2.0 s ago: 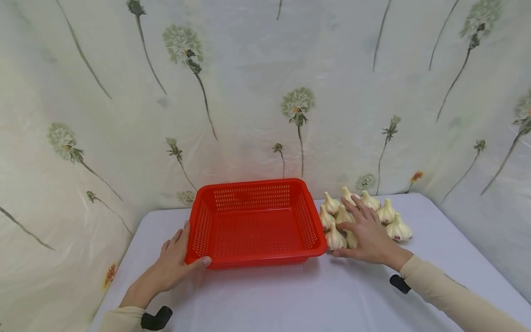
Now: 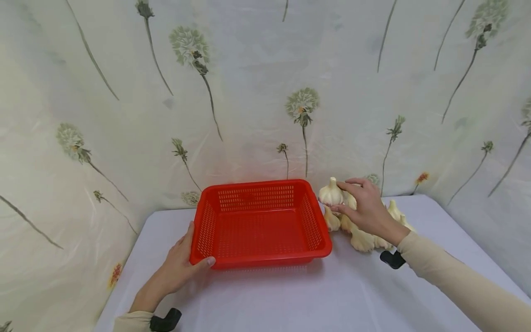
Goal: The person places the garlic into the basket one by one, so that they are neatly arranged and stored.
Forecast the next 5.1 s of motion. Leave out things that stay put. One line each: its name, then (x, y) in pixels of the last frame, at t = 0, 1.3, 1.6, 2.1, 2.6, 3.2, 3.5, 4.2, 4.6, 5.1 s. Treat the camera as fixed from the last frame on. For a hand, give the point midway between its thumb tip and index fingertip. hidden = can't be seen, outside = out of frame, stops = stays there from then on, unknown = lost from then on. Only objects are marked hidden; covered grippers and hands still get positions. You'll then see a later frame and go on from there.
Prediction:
white garlic bulb: (331, 194) (267, 190) (253, 192) (241, 198) (233, 202) (226, 207) (224, 211) stops
right hand: (342, 196) (276, 193) (262, 193) (252, 196) (245, 201) (239, 207) (240, 206) (236, 208) (236, 208) (252, 194)

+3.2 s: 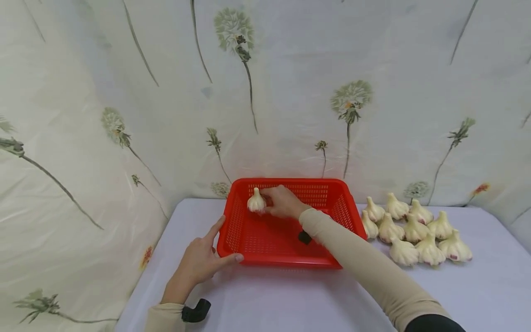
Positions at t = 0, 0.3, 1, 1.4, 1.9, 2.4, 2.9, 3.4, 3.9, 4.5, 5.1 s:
white garlic bulb: (403, 252) (403, 252) (403, 252) (403, 252) (403, 252) (403, 252) (403, 252) (403, 252) (404, 254) (402, 245) (387, 209)
right hand: (269, 204) (270, 202) (265, 204) (265, 204) (284, 192) (343, 190) (398, 221) (412, 252) (411, 254) (409, 247) (396, 218)

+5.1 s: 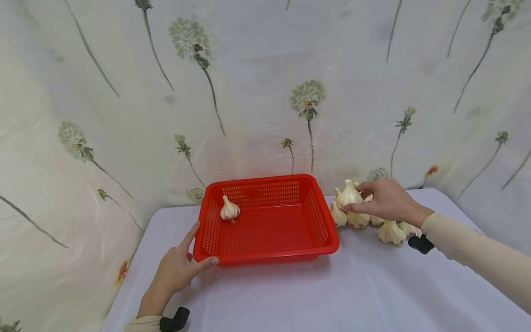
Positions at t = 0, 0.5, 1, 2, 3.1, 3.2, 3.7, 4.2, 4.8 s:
white garlic bulb: (349, 196) (324, 178) (293, 177) (257, 190) (247, 207) stops
right hand: (357, 203) (332, 185) (303, 184) (267, 194) (257, 207) (257, 208) (257, 208) (257, 208) (259, 198)

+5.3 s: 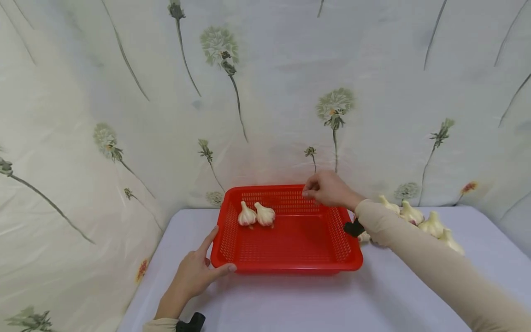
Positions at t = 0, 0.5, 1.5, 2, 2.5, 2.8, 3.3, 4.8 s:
white garlic bulb: (420, 251) (420, 251) (420, 251) (419, 252) (417, 252) (416, 252) (415, 252) (387, 208)
right hand: (312, 196) (349, 204) (425, 236) (427, 249) (424, 251) (421, 252) (420, 254) (397, 214)

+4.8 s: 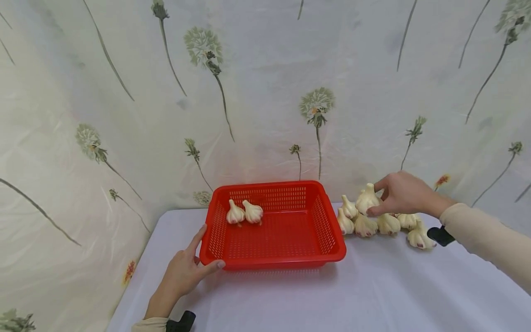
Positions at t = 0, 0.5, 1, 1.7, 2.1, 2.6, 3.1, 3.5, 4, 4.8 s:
white garlic bulb: (368, 201) (339, 187) (317, 187) (289, 193) (281, 199) (274, 205) (274, 210) stops
right hand: (377, 206) (351, 194) (329, 192) (302, 199) (294, 203) (289, 209) (284, 212) stops

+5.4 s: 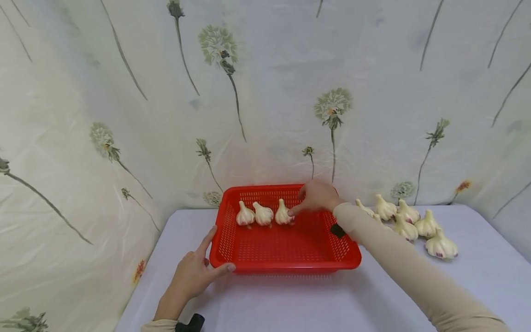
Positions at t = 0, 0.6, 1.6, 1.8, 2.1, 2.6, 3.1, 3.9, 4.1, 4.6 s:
white garlic bulb: (441, 245) (441, 245) (441, 245) (441, 245) (441, 245) (443, 243) (446, 244) (444, 245) (444, 245) (440, 227)
right hand: (303, 206) (343, 184) (438, 217) (454, 230) (454, 240) (445, 243) (450, 246) (448, 246) (449, 246) (439, 227)

